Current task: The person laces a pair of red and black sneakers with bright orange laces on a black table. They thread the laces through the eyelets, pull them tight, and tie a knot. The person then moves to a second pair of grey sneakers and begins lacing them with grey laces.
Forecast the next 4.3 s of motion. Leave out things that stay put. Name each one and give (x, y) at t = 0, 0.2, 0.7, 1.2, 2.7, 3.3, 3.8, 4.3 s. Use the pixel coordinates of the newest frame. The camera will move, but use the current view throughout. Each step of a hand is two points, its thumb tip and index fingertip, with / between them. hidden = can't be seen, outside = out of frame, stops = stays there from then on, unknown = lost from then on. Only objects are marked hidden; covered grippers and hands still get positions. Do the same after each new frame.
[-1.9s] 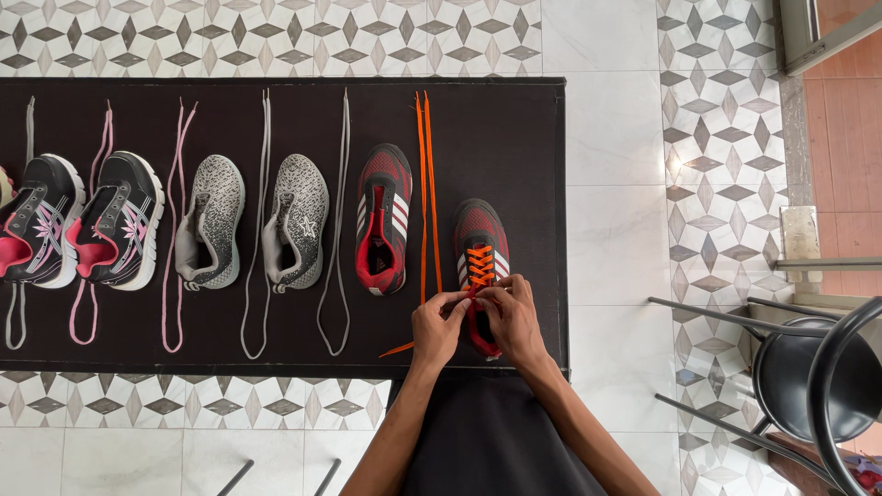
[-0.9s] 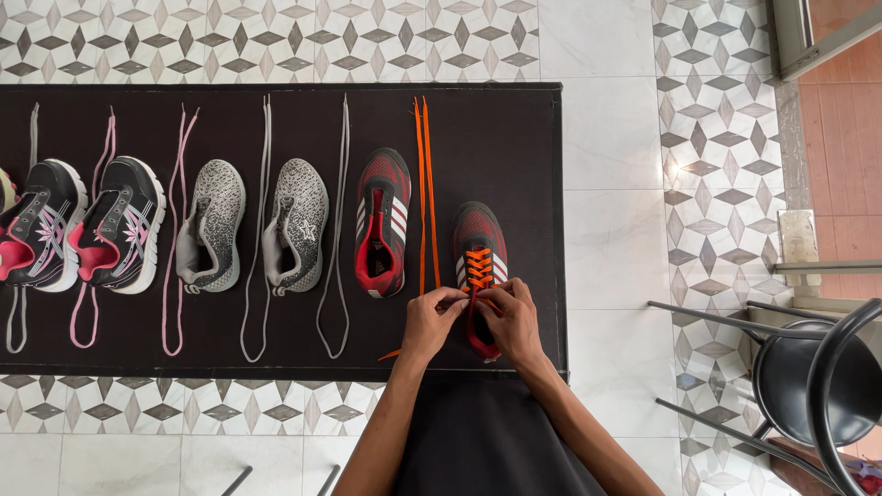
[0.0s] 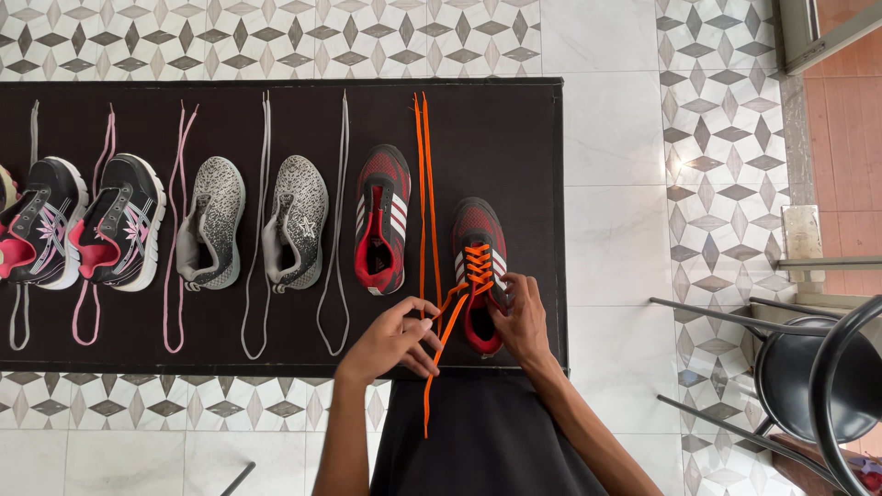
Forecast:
left hand: (425, 323)/(432, 317) (452, 293)/(447, 279) (390, 291)/(388, 298) (467, 304)/(462, 299) (482, 297)/(480, 289) (464, 297)/(456, 271) (449, 310)/(451, 302) (461, 309)/(468, 295)
right hand: (486, 299)/(504, 276) (488, 300)/(500, 285) (493, 297)/(495, 291) (497, 294)/(493, 288) (497, 289)/(494, 291) (646, 292)/(643, 293) (583, 294)/(582, 292) (552, 306)/(546, 294)

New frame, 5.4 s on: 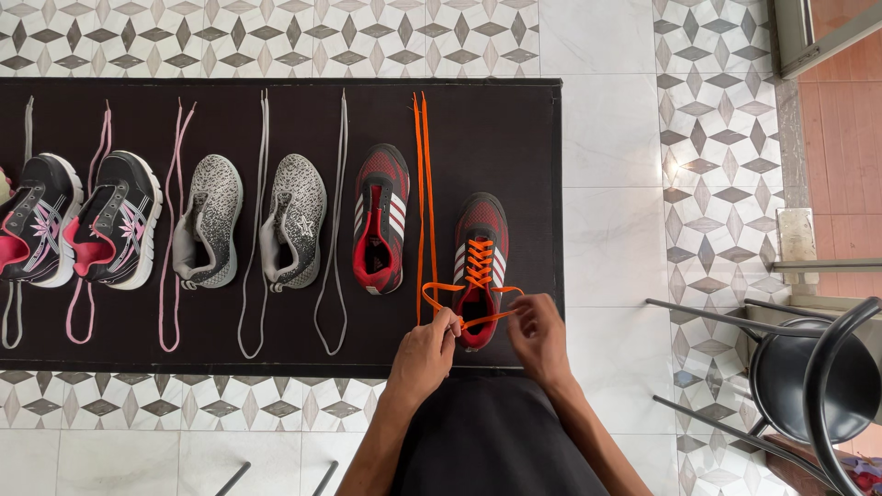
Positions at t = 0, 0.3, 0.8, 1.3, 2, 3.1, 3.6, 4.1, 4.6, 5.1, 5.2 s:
red and black sneaker: (480, 270) (480, 270) (480, 270) (480, 270) (482, 270) (480, 275) (482, 269) (504, 199) stops
orange shoelace: (478, 273) (478, 272) (480, 272) (481, 272) (483, 274) (481, 275) (482, 269) (505, 193) stops
left hand: (452, 334)/(451, 332) (471, 328)/(462, 320) (469, 324)/(455, 319) (451, 303)/(450, 289) (474, 318)/(465, 314) (476, 315)/(453, 280) (477, 315)/(452, 274) (492, 245)/(476, 205) (495, 248)/(478, 209) (504, 249)/(474, 212) (502, 253)/(473, 220)
right hand: (510, 315)/(512, 302) (509, 308)/(507, 302) (491, 331)/(489, 307) (487, 320)/(488, 314) (483, 320)/(497, 320) (485, 311)/(511, 278) (490, 309)/(511, 277) (515, 244)/(529, 219) (517, 248)/(532, 221) (507, 248)/(531, 224) (510, 249)/(535, 226)

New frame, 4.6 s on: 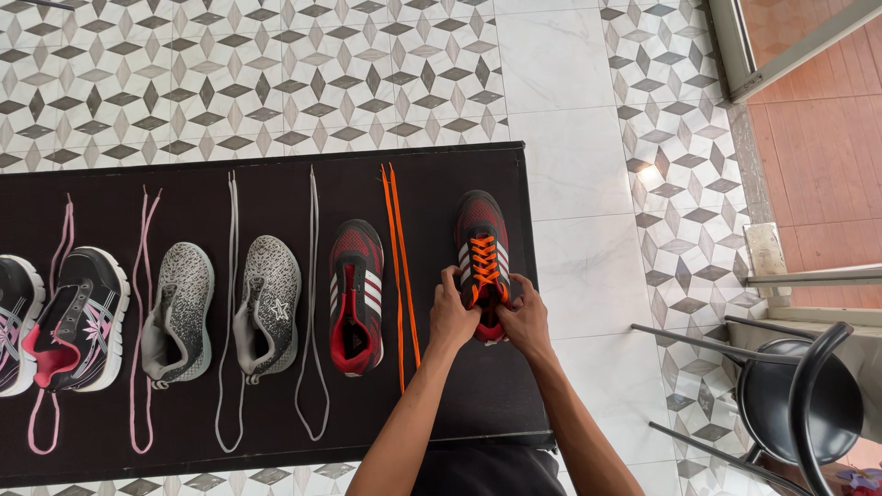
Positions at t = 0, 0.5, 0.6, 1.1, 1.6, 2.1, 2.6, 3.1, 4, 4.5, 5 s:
red and black sneaker: (356, 298) (356, 298) (356, 298) (356, 298) (362, 300) (382, 347) (389, 362) (390, 353) (400, 360) stops
orange shoelace: (402, 274) (402, 274) (402, 274) (411, 295) (420, 282) (476, 343) (439, 282) (450, 299) (474, 341) stops
left hand: (478, 307)/(457, 269) (487, 309)/(454, 273) (485, 315)/(453, 281) (423, 424)/(424, 410) (382, 371)/(369, 345) (404, 428)/(398, 413) (371, 422)/(375, 404) (363, 408)/(367, 393) (414, 358)/(407, 337) stops
right hand: (499, 305)/(511, 276) (490, 308)/(511, 279) (493, 310)/(515, 281) (510, 393)/(508, 385) (418, 353)/(434, 347) (518, 428)/(523, 420) (439, 298)/(447, 286) (457, 319)/(463, 323) (425, 341)/(430, 335) (419, 335)/(421, 331) (415, 335)/(413, 327)

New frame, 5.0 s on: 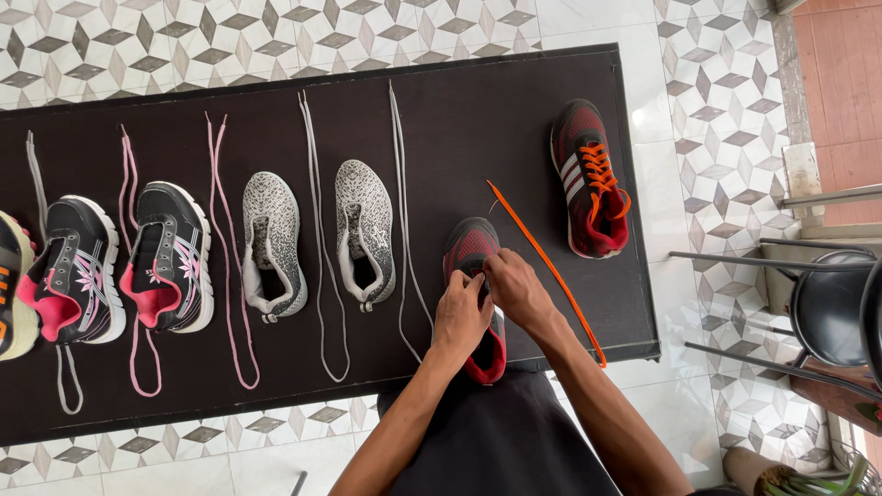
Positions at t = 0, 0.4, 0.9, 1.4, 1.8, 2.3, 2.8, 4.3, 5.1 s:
orange shoelace: (557, 276) (555, 276) (562, 288) (566, 291) (564, 294) (559, 287) (563, 288) stops
left hand: (492, 298)/(480, 276) (484, 289)/(479, 272) (484, 284)/(478, 278) (457, 264)/(455, 264) (475, 287)/(471, 280) (482, 302)/(458, 276) (472, 296)/(463, 276) (465, 293)/(465, 277) (462, 286)/(463, 272)
right hand: (491, 276)/(489, 269) (493, 270)/(493, 267) (486, 308)/(492, 273) (494, 308)/(503, 272) (484, 296)/(482, 281) (485, 285)/(484, 272) (482, 282)/(482, 275) stops

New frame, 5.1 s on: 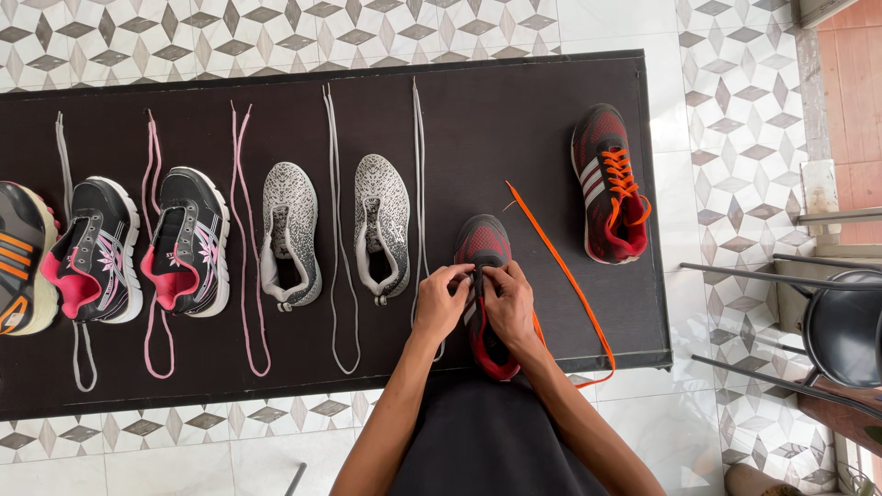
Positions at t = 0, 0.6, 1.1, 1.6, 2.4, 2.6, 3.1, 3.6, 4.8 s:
red and black sneaker: (487, 296) (487, 304) (489, 300) (495, 304) (495, 304) (495, 304) (495, 304) (495, 304) (482, 324)
orange shoelace: (575, 285) (578, 294) (453, 265) (443, 258) (469, 262) (487, 274) (515, 289) (553, 305) (593, 225)
left hand: (469, 279)/(472, 265) (441, 239)/(443, 240) (227, 191)/(230, 183) (258, 255)/(248, 258) (487, 286)/(491, 274) (503, 295)/(506, 285) (519, 298)/(517, 291) (485, 246)/(509, 225) (503, 294)/(503, 268)
right hand: (485, 278)/(484, 268) (486, 294)/(484, 276) (489, 282)/(509, 268) (517, 216)/(524, 200) (522, 285)/(519, 274) (517, 302)/(515, 292) (516, 311)/(515, 292) (617, 296)/(622, 278) (675, 84)/(672, 75)

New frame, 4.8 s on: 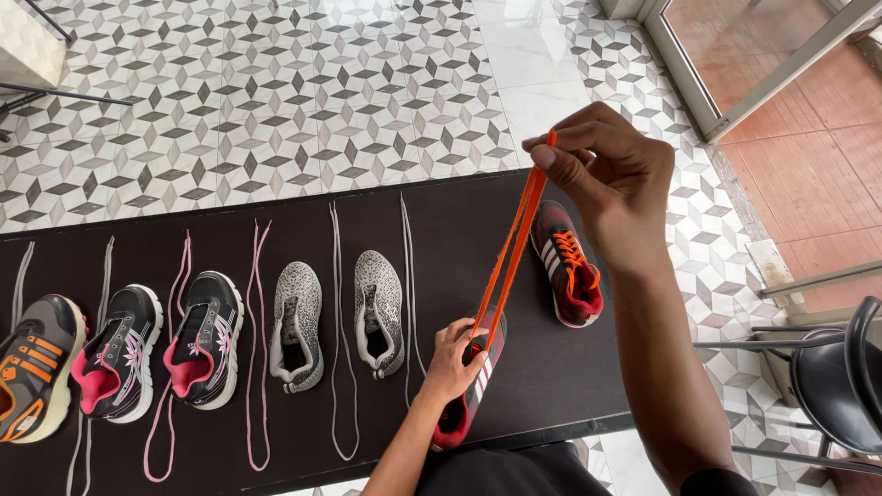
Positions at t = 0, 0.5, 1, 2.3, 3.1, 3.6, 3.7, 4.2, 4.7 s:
red and black sneaker: (469, 380) (479, 371) (481, 345) (489, 337) stops
orange shoelace: (514, 245) (528, 239) (531, 230) (561, 212) (544, 242) (481, 307) (476, 310) (467, 315) (470, 315)
grey shoelace: (411, 310) (411, 310) (411, 310) (420, 317) (418, 277) stops
left hand: (488, 355)/(485, 331) (486, 302)/(493, 311) (488, 344)/(476, 304) (440, 398)/(444, 389) (528, 248)/(538, 236) (461, 295)/(445, 252) (480, 331)/(465, 302) (480, 333)/(472, 326) (476, 330)/(473, 324)
right hand: (540, 149)/(539, 145) (569, 153)/(573, 149) (579, 142)/(585, 136) (627, 116)/(628, 118) (579, 189)/(583, 167) (532, 297)/(517, 288) (510, 320)/(501, 308) (489, 325)/(489, 320) (485, 327)/(485, 322)

